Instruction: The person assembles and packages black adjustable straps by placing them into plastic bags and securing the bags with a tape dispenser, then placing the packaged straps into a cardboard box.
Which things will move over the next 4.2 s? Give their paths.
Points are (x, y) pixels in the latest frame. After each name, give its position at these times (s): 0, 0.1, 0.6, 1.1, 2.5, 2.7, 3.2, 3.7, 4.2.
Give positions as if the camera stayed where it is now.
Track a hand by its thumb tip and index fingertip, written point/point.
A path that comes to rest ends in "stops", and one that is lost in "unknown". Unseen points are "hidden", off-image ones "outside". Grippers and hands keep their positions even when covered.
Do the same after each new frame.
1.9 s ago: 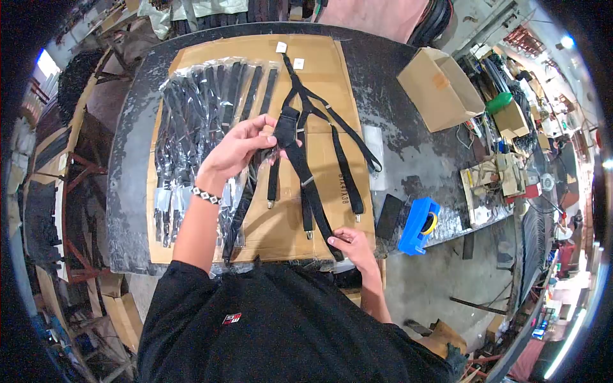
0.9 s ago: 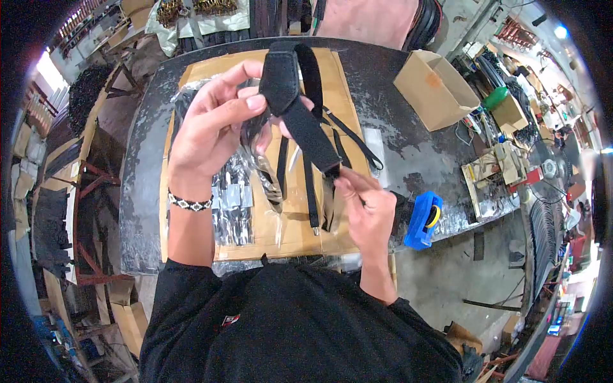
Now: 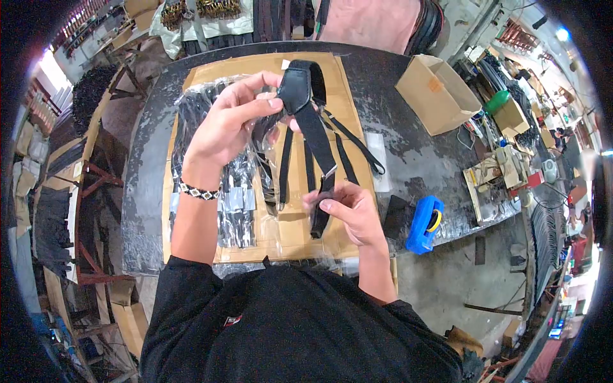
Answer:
black Y-shaped suspenders: (300, 105) (299, 105) (310, 118) (322, 129) (326, 148) (328, 151) (333, 158) (342, 159) (346, 155)
clear plastic sleeve: (321, 225) (322, 221) (325, 218) (334, 212) (336, 215) stops
clear plastic sleeve: (267, 182) (266, 181) (269, 182) (270, 188) (277, 195) (278, 196) (276, 205) (278, 202) (278, 199)
left hand: (279, 98)/(292, 84) (279, 100)/(290, 86) (292, 118)/(298, 107) (300, 133)/(312, 117) (307, 151)/(311, 138) (313, 152)/(317, 144) (318, 160)/(323, 153) (313, 162)/(327, 133) (311, 157)/(321, 156)
right hand: (322, 205)/(322, 200) (324, 200)/(328, 197) (332, 179)/(321, 176) (339, 163)/(332, 163) (342, 180)/(339, 182) (347, 178)/(344, 186) (346, 173)/(343, 176) (348, 164)/(351, 169) (355, 161)/(360, 167)

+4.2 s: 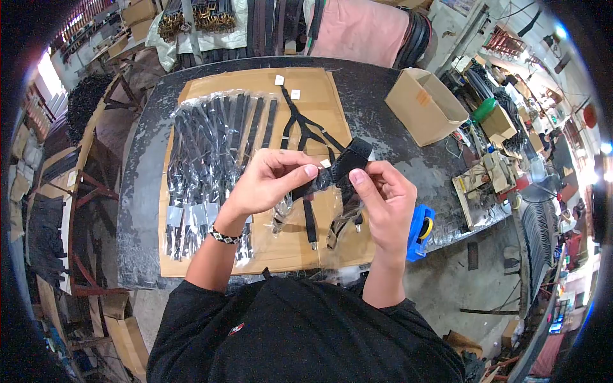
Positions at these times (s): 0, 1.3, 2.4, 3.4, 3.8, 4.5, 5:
black Y-shaped suspenders: (347, 168) (348, 175) (365, 159) (402, 142) (384, 147) (378, 153) (376, 159)
clear plastic sleeve: (341, 222) (339, 220) (359, 220) (385, 219) (375, 217) (372, 216) (369, 219)
clear plastic sleeve: (284, 209) (285, 211) (296, 207) (317, 210) (320, 209) (319, 208) (315, 211)
left hand: (314, 170)/(323, 169) (319, 176)/(319, 181) (343, 158)/(338, 166) (391, 143)/(391, 130) (367, 162)/(365, 161) (358, 167)/(361, 162) (358, 159)/(356, 158)
right hand: (355, 173)/(359, 178) (354, 183)/(358, 185) (384, 160)/(388, 168) (413, 148)/(417, 155) (395, 149)/(399, 158) (392, 154)/(395, 164) (384, 164)/(390, 172)

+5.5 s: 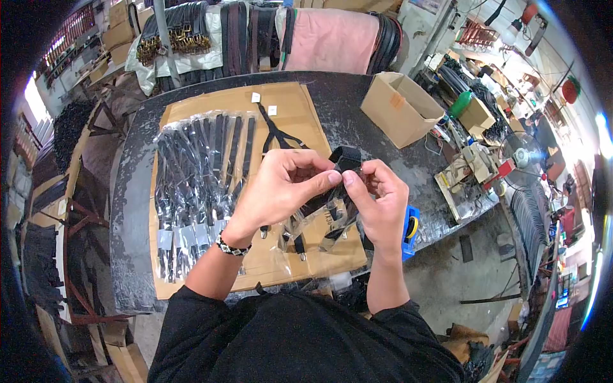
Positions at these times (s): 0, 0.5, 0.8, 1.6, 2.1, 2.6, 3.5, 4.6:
black Y-shaped suspenders: (345, 165) (343, 168) (342, 169) (347, 170) (352, 171) (350, 173) (348, 174) (347, 177)
clear plastic sleeve: (292, 228) (286, 230) (284, 240) (288, 244) (298, 230) (294, 233) (293, 234) (299, 232)
left hand: (335, 177)/(335, 177) (329, 175)/(320, 165) (329, 185)/(319, 180) (332, 188)/(332, 176) (334, 179)/(336, 174) (340, 183)/(338, 176) (335, 184)/(334, 177) (339, 186)/(336, 183)
right hand: (346, 176)/(354, 179) (346, 178)/(351, 181) (343, 179)/(351, 182) (345, 181)/(353, 182) (353, 182)/(359, 184) (345, 187)/(354, 187) (343, 188)/(350, 194) (347, 187)/(350, 193)

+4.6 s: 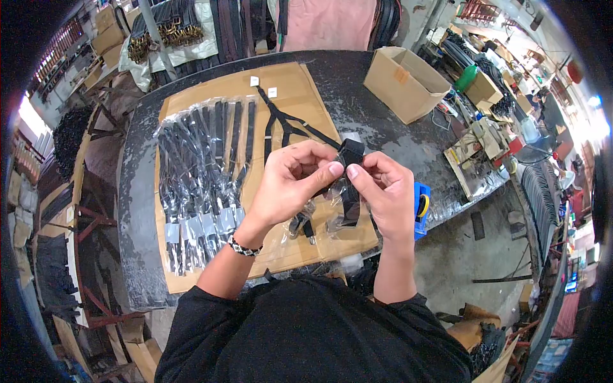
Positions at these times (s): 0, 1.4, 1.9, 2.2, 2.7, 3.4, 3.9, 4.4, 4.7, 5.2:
black Y-shaped suspenders: (350, 157) (343, 167) (345, 164) (346, 164) (345, 166) (346, 168) (345, 169) (351, 167) stops
clear plastic sleeve: (300, 220) (298, 222) (297, 224) (298, 232) (296, 232) (300, 227) (299, 222) (303, 223) (302, 224) (296, 234)
left hand: (341, 167)/(338, 164) (329, 174)/(326, 181) (330, 165)/(325, 169) (333, 185)/(319, 178) (329, 178)/(325, 174) (327, 181)/(323, 180) (330, 176)/(332, 159) (333, 173)/(333, 174) (336, 173)/(331, 166) (336, 186)/(327, 183)
right hand: (350, 168)/(354, 174) (344, 172)/(355, 187) (343, 171)/(357, 185) (344, 171)/(356, 184) (342, 176)/(354, 184) (342, 178)/(356, 185) (344, 175)/(351, 181) (347, 177)/(359, 185) stops

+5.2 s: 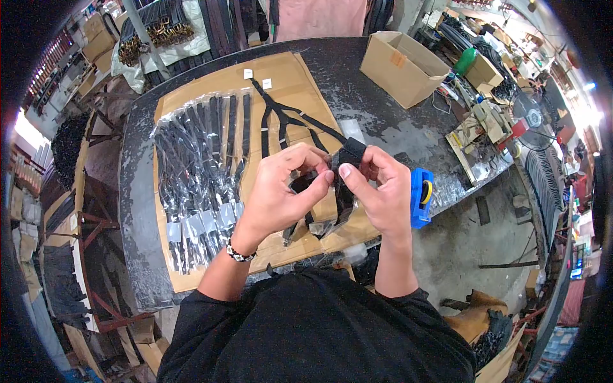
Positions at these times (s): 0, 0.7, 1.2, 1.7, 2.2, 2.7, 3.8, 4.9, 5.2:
black Y-shaped suspenders: (347, 157) (348, 154) (345, 156) (340, 159) (338, 161) (343, 157) (342, 161) (334, 167) (335, 166)
clear plastic sleeve: (342, 209) (344, 207) (342, 207) (339, 210) (341, 210) (347, 207) (344, 210) (357, 224) (358, 224)
clear plastic sleeve: (290, 230) (289, 234) (295, 219) (288, 225) (288, 229) (292, 226) (303, 223) (338, 205) (339, 205)
left hand: (329, 177)/(320, 175) (332, 177)/(326, 171) (332, 172)/(328, 171) (332, 177)/(324, 176) (336, 182)/(324, 179) (331, 175)/(329, 172) (338, 183)/(334, 180) (326, 177)/(317, 168) (328, 177)/(318, 168)
right hand: (343, 168)/(359, 176) (344, 166)/(356, 175) (342, 167)/(353, 172) (342, 167)/(348, 177) (344, 169)/(349, 178) (345, 163)/(353, 176) (346, 168)/(349, 173) (427, 214)/(427, 217) (426, 214)/(426, 214)

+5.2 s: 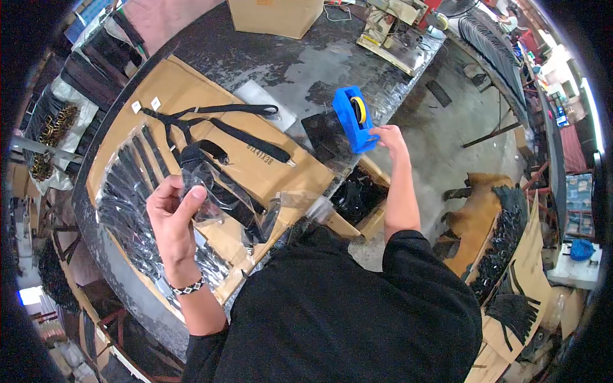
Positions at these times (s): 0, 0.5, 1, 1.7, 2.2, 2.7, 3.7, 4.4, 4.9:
black Y-shaped suspenders: (203, 170) (202, 170) (202, 173) (198, 173) (184, 181) (185, 179) (175, 184) (179, 192) (186, 194)
clear plastic sleeve: (266, 213) (266, 213) (259, 214) (226, 219) (215, 224) (216, 221) (208, 223) (210, 239) (215, 238)
clear plastic sleeve: (233, 206) (233, 206) (232, 206) (197, 253) (193, 268) (195, 270) (188, 265) (188, 265) (194, 263)
left hand: (201, 189)/(188, 186) (200, 187)/(188, 184) (199, 187)/(193, 183) (206, 192)/(201, 194) (203, 192)/(199, 196) (204, 190)/(201, 199) (185, 207)/(183, 205) (176, 208)/(186, 217) (180, 208)/(189, 222)
right hand: (371, 131)/(372, 131) (377, 133)/(375, 135) (374, 143)/(372, 140) (228, 172)/(225, 164) (195, 184)/(166, 159) (194, 183)/(169, 161) (178, 168)/(179, 142) (184, 206)/(197, 199) (193, 206)/(208, 201)

